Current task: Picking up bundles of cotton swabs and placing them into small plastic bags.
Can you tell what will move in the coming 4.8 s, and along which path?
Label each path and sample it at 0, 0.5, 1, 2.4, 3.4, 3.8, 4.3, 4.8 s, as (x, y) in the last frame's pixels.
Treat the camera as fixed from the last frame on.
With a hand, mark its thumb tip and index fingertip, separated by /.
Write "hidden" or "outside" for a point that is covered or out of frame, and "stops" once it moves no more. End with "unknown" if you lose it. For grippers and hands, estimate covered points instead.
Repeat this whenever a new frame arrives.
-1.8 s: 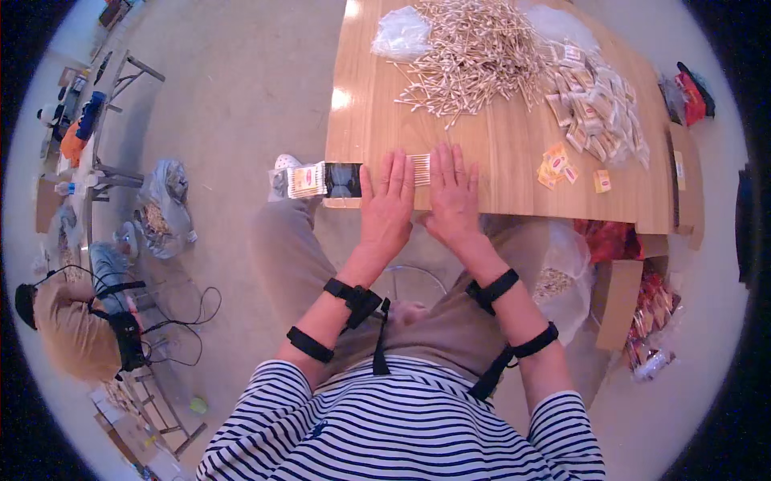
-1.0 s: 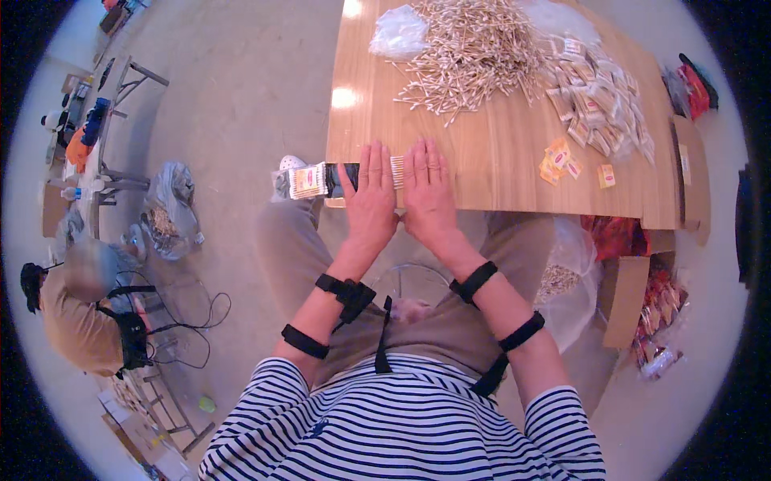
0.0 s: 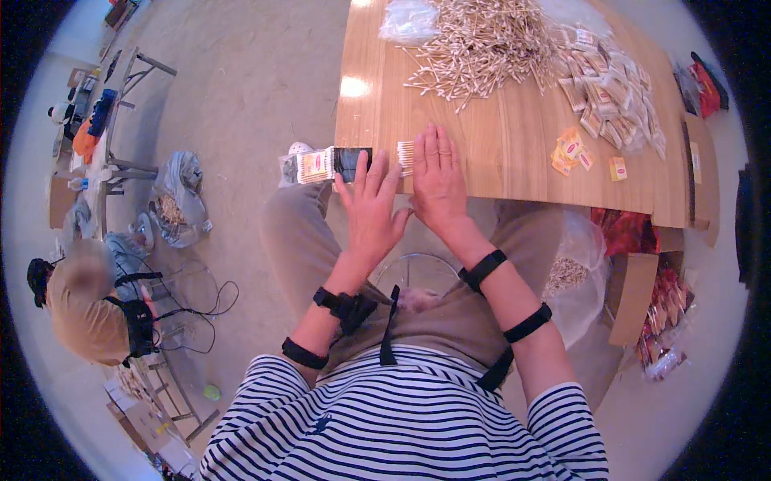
left hand: (404, 212)/(399, 168) (402, 213)/(402, 170) (389, 203)/(399, 164) (393, 195)/(397, 146) (411, 205)/(401, 148) (410, 203)/(409, 148) (384, 238)/(363, 204) (315, 157)/(328, 160)
right hand: (420, 182)/(424, 134) (421, 176)/(424, 136) (423, 175)/(423, 136) (422, 173)/(424, 136) (421, 192)/(420, 143) (424, 197)/(421, 143) (426, 204)/(426, 143) (427, 205)/(429, 142)

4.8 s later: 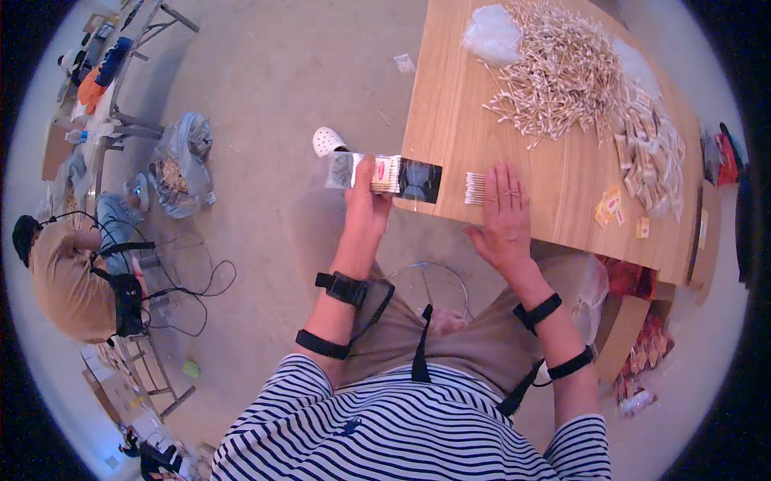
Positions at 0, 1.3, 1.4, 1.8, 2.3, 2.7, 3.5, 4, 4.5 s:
small bundle of cotton swabs: (479, 189) (415, 176) (413, 176) (402, 172) (416, 174) (405, 173) (402, 173) hidden hidden
left hand: (366, 157)/(377, 162) (364, 156)/(380, 156) (367, 155)/(376, 157) (368, 153)/(378, 154) (365, 153)/(371, 153) (374, 155)/(377, 155) (352, 152)/(358, 152) (355, 154)/(363, 155) (363, 159)/(368, 152)
right hand: (473, 229)/(494, 171) (407, 219)/(430, 158) (405, 219)/(429, 158) (396, 200)/(417, 155) (421, 215)/(451, 153) (398, 207)/(425, 149) (406, 210)/(429, 145) unknown

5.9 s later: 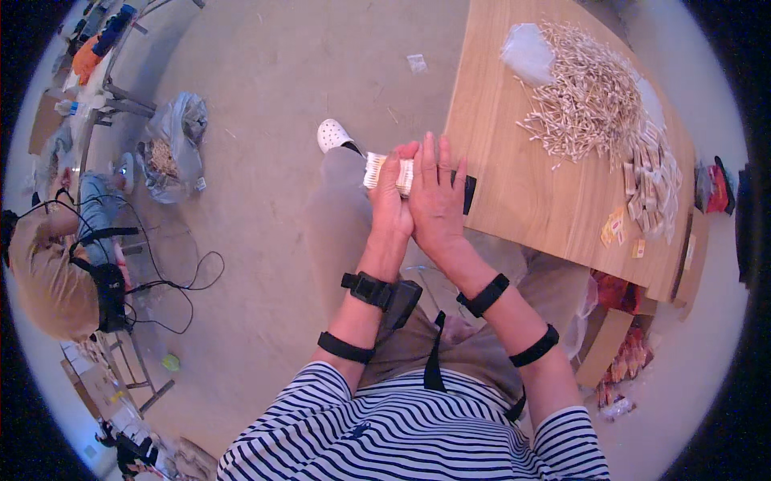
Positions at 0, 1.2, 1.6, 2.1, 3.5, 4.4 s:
labelled plastic bag of cotton swabs: (390, 174) (399, 178) (388, 175) (303, 181) (527, 283) (529, 290)
left hand: (391, 153)/(403, 147) (379, 155)/(397, 152) (377, 154)/(394, 152) (289, 162)/(300, 141) (517, 228)/(549, 229) (529, 237)/(555, 239)
right hand: (413, 187)/(418, 151) (428, 205)/(425, 164) (405, 202)/(400, 162) (335, 201)/(322, 160) (545, 303)/(549, 290) (561, 295)/(560, 290)

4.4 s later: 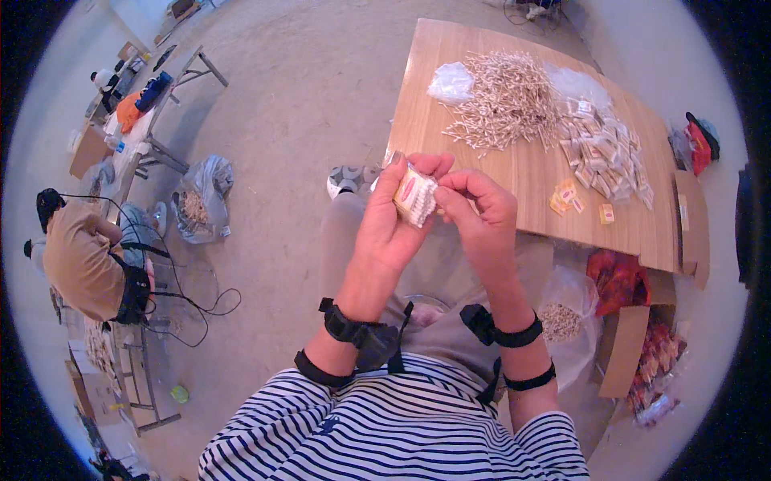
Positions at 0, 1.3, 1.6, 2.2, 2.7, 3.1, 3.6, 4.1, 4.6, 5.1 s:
labelled plastic bag of cotton swabs: (414, 196) (408, 186) (421, 192) (424, 182) (436, 215) (439, 220) (441, 226) (443, 236) (450, 223) (453, 236)
left hand: (397, 157)/(425, 160) (385, 151)/(408, 146) (396, 156)/(418, 153) (386, 157)/(414, 148) (426, 197)/(430, 166) (439, 202)/(439, 181) (438, 198)/(438, 183) (445, 214)/(453, 197) (454, 232)/(455, 223) (459, 242)/(452, 236)
right hand: (439, 192)/(440, 191) (441, 209)/(445, 215) (454, 188)/(457, 190) (431, 195)/(438, 200) (457, 219)/(466, 218) (456, 220)/(464, 219) (461, 223)/(467, 219) (465, 225)/(465, 222) (475, 211)/(481, 214) (463, 209)/(475, 216)

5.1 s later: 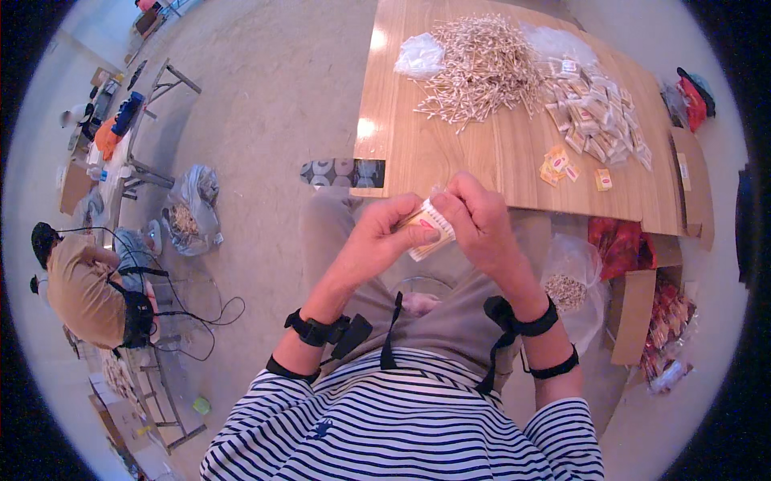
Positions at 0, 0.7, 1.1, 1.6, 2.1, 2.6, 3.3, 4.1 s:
labelled plastic bag of cotton swabs: (429, 228) (445, 231) (514, 161) (510, 169) (477, 198) (484, 218) (482, 222) (494, 208)
left hand: (435, 234)/(428, 227) (445, 239)/(447, 229) (420, 233)/(418, 227) (438, 217)/(436, 207) (475, 215)/(472, 201) (477, 194)/(473, 181) (466, 201)/(466, 193) (474, 185)/(469, 173)
right hand: (435, 198)/(452, 204) (453, 207)/(456, 211) (514, 145)/(517, 149) (509, 144)/(512, 151) (494, 194)/(501, 195) (500, 205)/(508, 205) (491, 207)/(503, 207) (485, 219)/(484, 211)

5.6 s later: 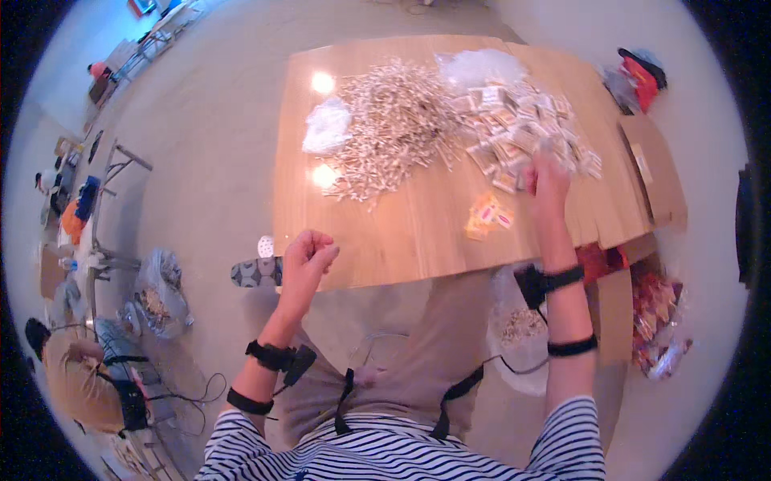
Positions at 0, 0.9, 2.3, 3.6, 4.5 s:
empty clear plastic bag: hidden hidden (270, 263) (246, 298) (247, 300)
small clear plastic bag: hidden hidden (310, 287) (336, 104) hidden
left hand: (335, 248)/(331, 246) (312, 118)/(303, 115) (273, 279)/(278, 262) (251, 309)/(245, 302) (258, 309)/(252, 302)
right hand: (534, 150)/(530, 170) (438, 262)/(447, 265) (310, 264)/(318, 266) (351, 118)/(347, 118) (262, 296)/(276, 298)

